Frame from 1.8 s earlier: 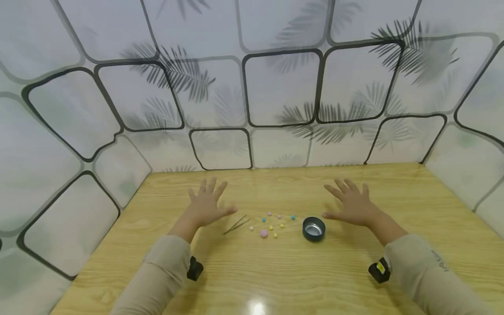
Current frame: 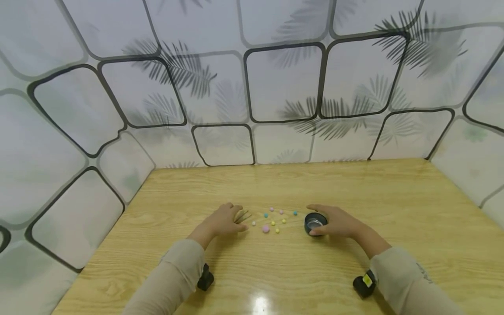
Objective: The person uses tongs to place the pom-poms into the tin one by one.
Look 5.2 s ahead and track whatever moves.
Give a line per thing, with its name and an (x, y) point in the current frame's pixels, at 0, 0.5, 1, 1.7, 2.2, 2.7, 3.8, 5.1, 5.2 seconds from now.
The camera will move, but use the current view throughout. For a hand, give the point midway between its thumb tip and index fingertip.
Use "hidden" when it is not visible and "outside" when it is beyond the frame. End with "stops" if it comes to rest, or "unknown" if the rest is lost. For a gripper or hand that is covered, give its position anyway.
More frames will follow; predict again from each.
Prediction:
small metal tongs: (243, 217) (243, 217) (244, 217) (243, 216) (244, 220) (244, 224) (245, 223) (278, 216) (281, 216)
small white pom-pom: (254, 223) (254, 223) (254, 223) (254, 223) (254, 223) (254, 223) (254, 221) (288, 213) (291, 213)
left hand: (245, 217) (242, 222) (241, 220) (238, 221) (241, 222) (240, 224) (240, 224) (273, 218) (276, 218)

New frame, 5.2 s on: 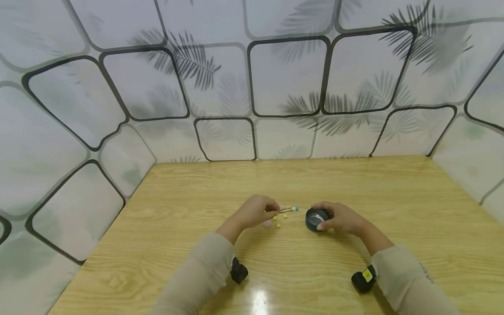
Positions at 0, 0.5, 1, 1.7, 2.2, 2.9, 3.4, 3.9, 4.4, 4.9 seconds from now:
small metal tongs: (284, 211) (299, 214) (305, 215) (308, 215) (303, 215) (287, 213) (272, 214) (264, 218) (261, 220) (260, 221)
small white pom-pom: (294, 208) (309, 213) (314, 215) hidden hidden hidden hidden hidden hidden hidden
left hand: (278, 214) (293, 216) (299, 216) (302, 215) (298, 215) (283, 214) (270, 215) (261, 219) (257, 220) (256, 222)

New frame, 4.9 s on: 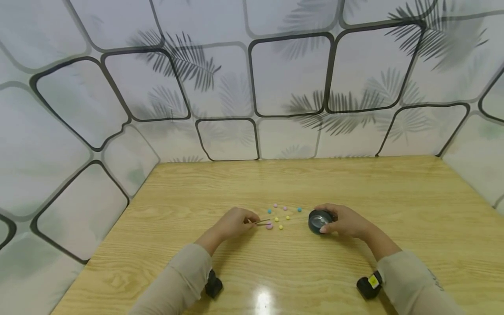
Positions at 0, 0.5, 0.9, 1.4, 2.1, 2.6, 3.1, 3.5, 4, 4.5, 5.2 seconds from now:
small metal tongs: (262, 223) (262, 225) (262, 225) (267, 219) (286, 214) (299, 214) (306, 216) (306, 217) (306, 215) (300, 214) (285, 212)
large pink pom-pom: (269, 226) (269, 226) (269, 226) (275, 219) (295, 214) (307, 214) (314, 216) (315, 218) (316, 222) hidden hidden
left hand: (258, 224) (259, 226) (258, 225) (264, 220) (283, 213) (294, 214) (302, 216) (304, 217) (304, 216) (297, 214) (281, 213)

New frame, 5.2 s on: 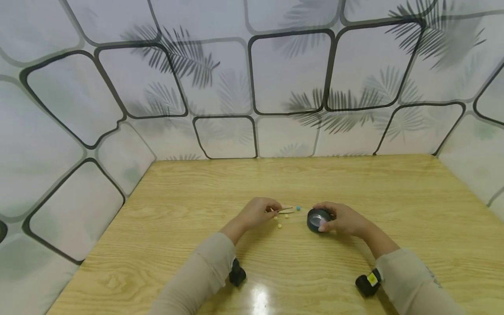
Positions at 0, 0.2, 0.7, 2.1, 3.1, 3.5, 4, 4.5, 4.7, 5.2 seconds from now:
small metal tongs: (284, 211) (278, 210) (270, 210) (260, 211) (267, 209) (280, 207) (296, 209) (304, 212) stops
small blue pom-pom: (268, 210) (268, 210) (268, 210) (267, 210) (274, 209) (287, 206) (303, 208) (311, 213) (311, 213) (311, 218)
left hand: (280, 212) (275, 210) (265, 211) (257, 212) (264, 209) (275, 207) (291, 209) (299, 212) stops

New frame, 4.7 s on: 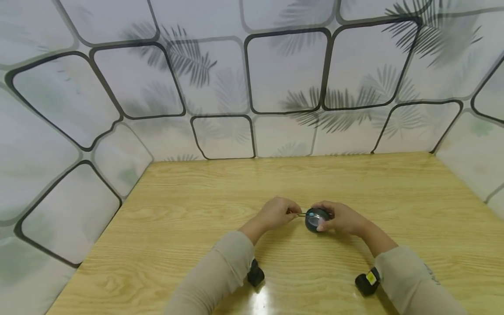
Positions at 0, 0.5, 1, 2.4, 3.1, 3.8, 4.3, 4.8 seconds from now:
small metal tongs: (303, 214) (302, 213) (296, 212) (271, 204) (265, 202) (264, 204) (264, 204) (271, 204)
left hand: (299, 214) (298, 213) (291, 211) (267, 204) (263, 204) (262, 205) (261, 204) (267, 204)

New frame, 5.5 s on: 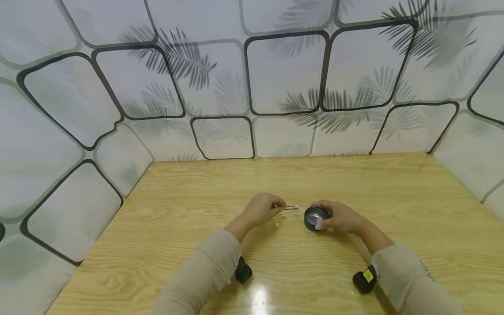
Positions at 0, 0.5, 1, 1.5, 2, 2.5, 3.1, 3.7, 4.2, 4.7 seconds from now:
small metal tongs: (289, 207) (299, 210) (303, 212) (295, 212) (284, 210) (272, 211) (266, 216) (265, 218) (270, 215) (286, 211)
small pink pom-pom: (297, 207) (307, 210) (312, 217) stops
small yellow pom-pom: (273, 217) (273, 217) (273, 217) (273, 217) (273, 217) (273, 217) (273, 217) (273, 217) (278, 214) (294, 210)
left hand: (284, 208) (294, 211) (298, 212) (291, 211) (279, 210) (268, 211) (263, 215) (261, 218) (266, 214) (282, 211)

